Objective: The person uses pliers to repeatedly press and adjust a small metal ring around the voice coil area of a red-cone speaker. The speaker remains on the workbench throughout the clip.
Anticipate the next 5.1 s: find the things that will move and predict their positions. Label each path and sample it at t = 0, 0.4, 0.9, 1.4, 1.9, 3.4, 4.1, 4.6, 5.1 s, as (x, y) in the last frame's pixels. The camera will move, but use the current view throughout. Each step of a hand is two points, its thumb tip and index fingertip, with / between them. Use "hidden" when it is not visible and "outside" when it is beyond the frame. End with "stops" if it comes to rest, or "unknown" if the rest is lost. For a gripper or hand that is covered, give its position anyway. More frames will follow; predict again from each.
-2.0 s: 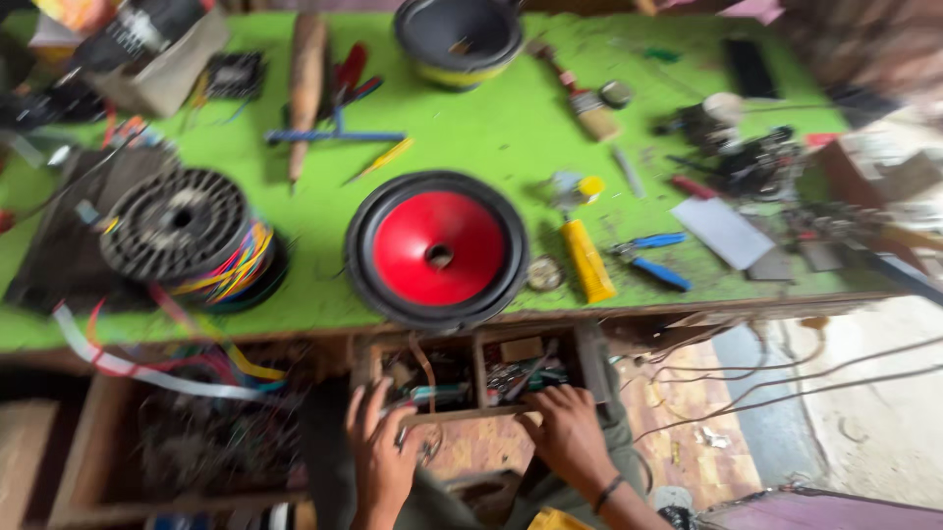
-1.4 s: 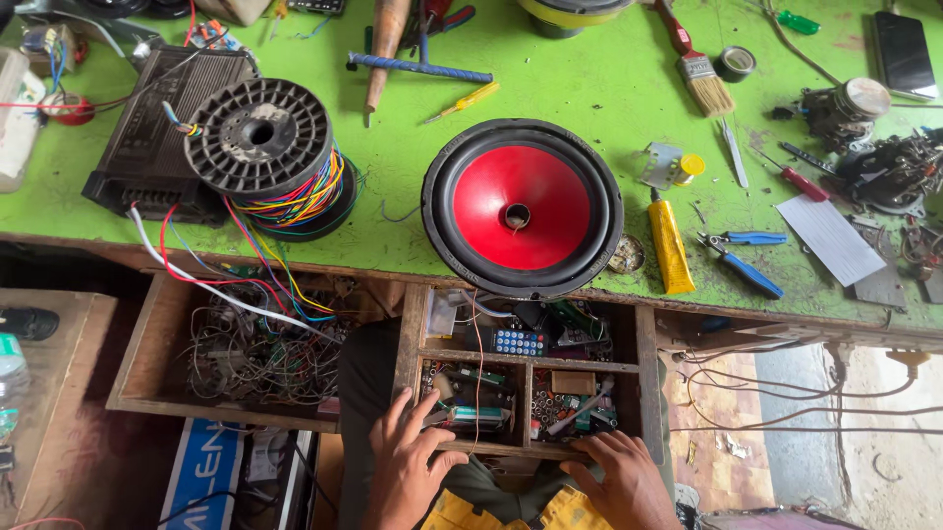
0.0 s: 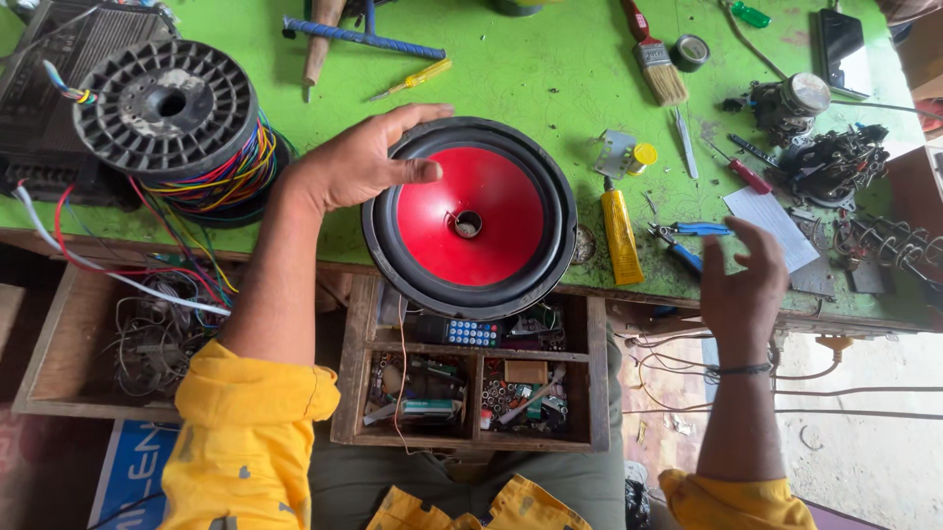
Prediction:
blue-handled pliers: (682, 240) (682, 240) (798, 191) (614, 153) (600, 180) (583, 172) (581, 158) (594, 174) (577, 202)
red-cone speaker: (469, 218) (474, 216) (482, 210) (485, 205) (492, 206) (505, 204) stops
left hand: (437, 175)/(452, 112) (458, 176)/(444, 140) (463, 251)/(451, 207) (486, 166)/(467, 151) (512, 176)/(506, 167) (528, 154)/(515, 141) (526, 154)/(516, 139) (528, 145)/(514, 140) (523, 146)/(517, 140)
right hand: (709, 234)/(724, 219) (703, 229)/(694, 216) (805, 187)/(790, 183) (551, 173)/(547, 154) (544, 211)/(538, 191) (533, 200)/(529, 184) (532, 195)/(528, 181) (544, 204)/(532, 185) (541, 205)/(527, 187)

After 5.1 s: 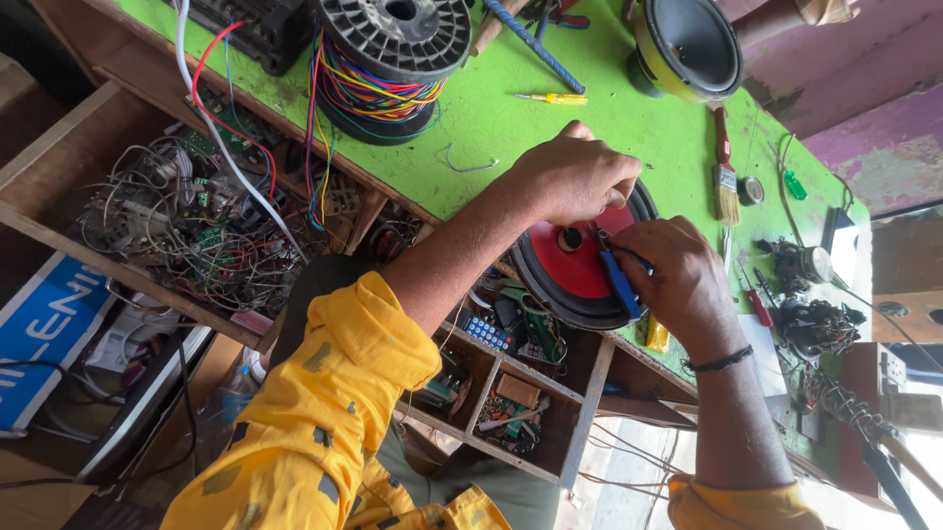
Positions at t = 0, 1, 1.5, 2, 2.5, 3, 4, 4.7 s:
blue-handled pliers: (616, 269) (619, 259) (616, 257) (617, 257) (615, 263) (622, 256) stops

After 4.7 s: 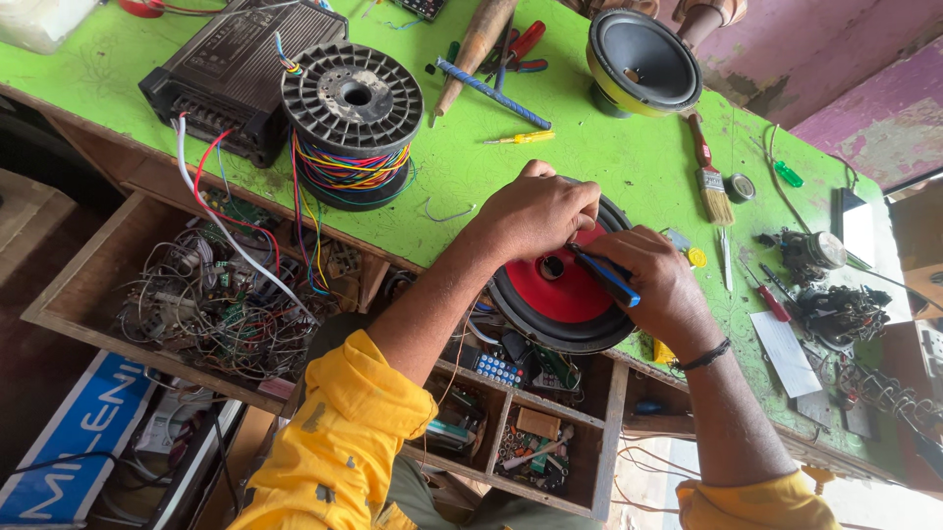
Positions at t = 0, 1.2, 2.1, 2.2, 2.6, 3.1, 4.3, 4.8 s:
blue-handled pliers: (604, 272) (601, 273) (589, 288) (588, 287) (589, 285) (596, 282) (596, 290) (595, 292)
left hand: (594, 221)/(584, 218) (590, 221)/(582, 218) (588, 223)/(582, 216) (588, 223)/(582, 216) (587, 223)/(582, 216) (588, 224)/(581, 217) (588, 220)/(586, 213) (592, 248)/(579, 230)

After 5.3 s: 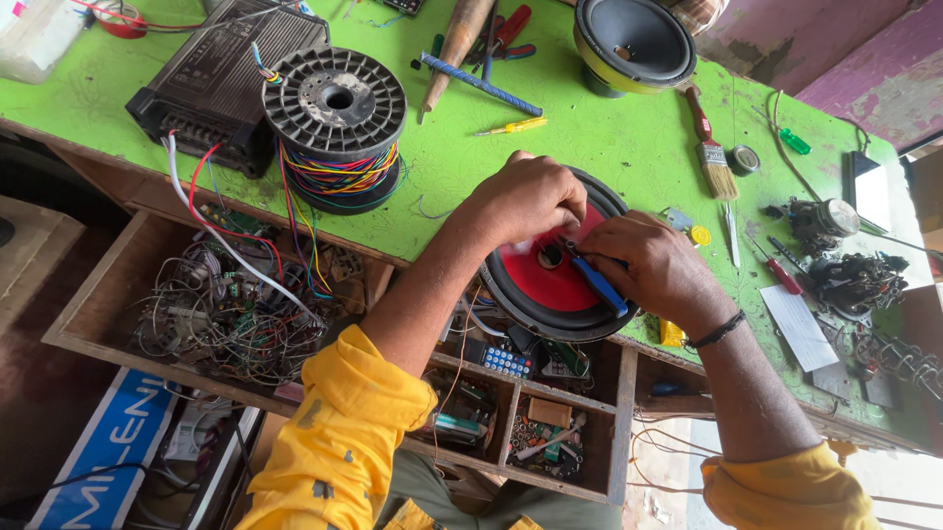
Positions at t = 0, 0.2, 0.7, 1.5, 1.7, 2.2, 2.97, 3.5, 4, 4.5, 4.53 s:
blue-handled pliers: (595, 277) (593, 278) (599, 267) (604, 259) (603, 262) (600, 264) (613, 255) (732, 252) (663, 295) (621, 271) (626, 255)
left hand: (571, 227)/(574, 223) (576, 222)/(568, 213) (586, 209)/(573, 201) (583, 208)/(576, 198) (585, 208)/(575, 198) (586, 207)/(575, 200) (587, 207)/(574, 195) (529, 168)/(515, 145) (522, 236)/(532, 194) (533, 235)/(529, 225) (533, 234)/(527, 224)
right hand: (593, 265)/(584, 250) (592, 266)/(583, 251) (600, 255)/(590, 238) (606, 249)/(594, 231) (603, 251)/(590, 235) (603, 251)/(591, 233) (612, 243)/(600, 223) (702, 234)/(704, 222) (656, 275)/(670, 252) (604, 252)/(589, 225) (607, 250)/(592, 222)

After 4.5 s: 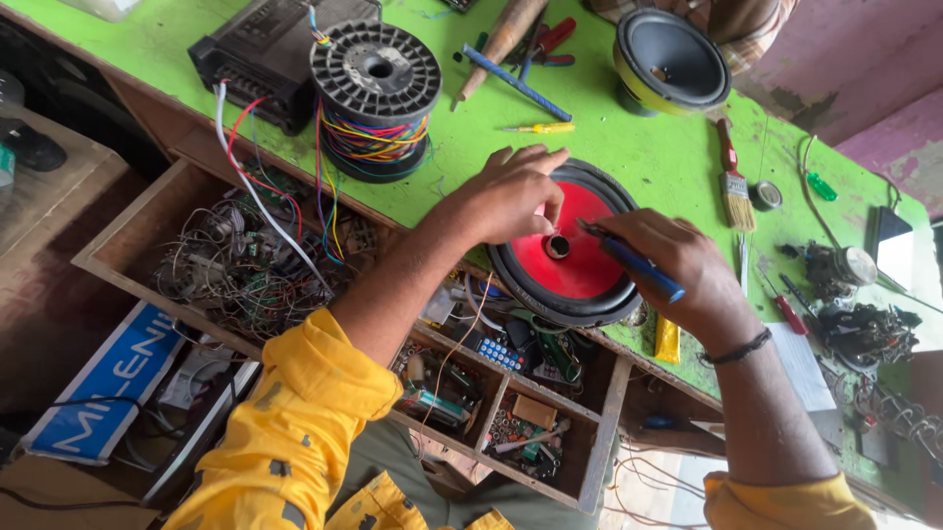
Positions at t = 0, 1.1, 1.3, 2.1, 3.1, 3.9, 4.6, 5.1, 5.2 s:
blue-handled pliers: (634, 261) (631, 289) (634, 299) (601, 293) (586, 296) (602, 303) (601, 303) (591, 291) (588, 291)
left hand: (547, 234)/(542, 223) (570, 230)/(564, 223) (568, 241)/(561, 235) (575, 228)/(567, 221) (575, 235)/(565, 225) (533, 237)/(548, 244) (537, 253)/(532, 237) (566, 231)/(557, 216) (568, 230)/(558, 216)
right hand: (616, 254)/(605, 223) (618, 273)/(610, 245) (621, 282)/(614, 250) (602, 273)/(590, 244) (587, 278)/(577, 253) (601, 283)/(591, 256) (600, 283)/(591, 256) (591, 274)/(584, 250) (586, 272)/(580, 249)

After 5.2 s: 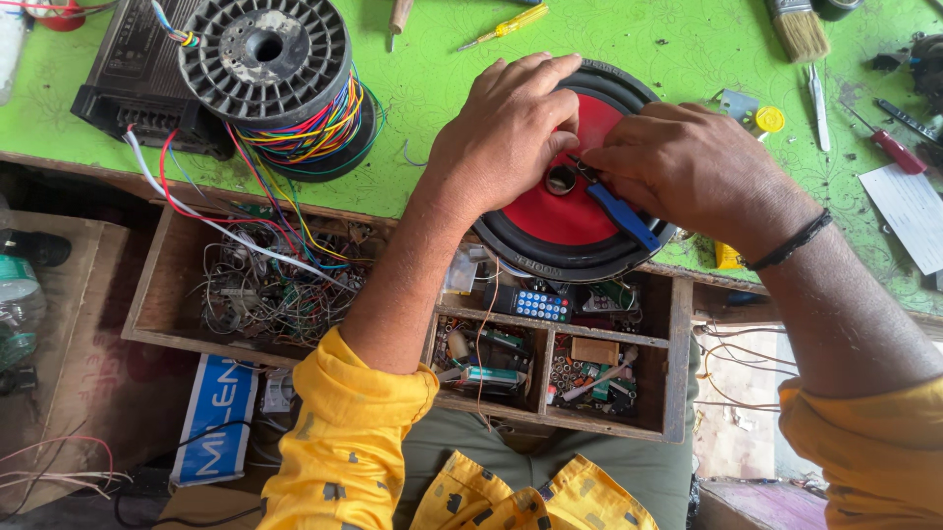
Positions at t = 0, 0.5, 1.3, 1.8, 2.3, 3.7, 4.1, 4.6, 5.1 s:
blue-handled pliers: (617, 208) (610, 206) (614, 205) (616, 203) (614, 199) (620, 182) (620, 181) (623, 182) (689, 102)
left hand: (574, 140)/(558, 127) (574, 135)/(561, 125) (574, 131)/(559, 125) (573, 125)/(562, 119) (567, 122)/(561, 121) (561, 122)/(562, 117) (564, 120)/(562, 113) (566, 120)/(565, 112) (522, 127)/(497, 78)
right hand: (609, 186)/(594, 160) (603, 187)/(587, 159) (602, 182)/(586, 154) (604, 180)/(586, 153) (601, 176)/(584, 149) (612, 157)/(593, 128) (613, 158)/(594, 129) (613, 155)/(594, 125) (687, 73)/(690, 32)

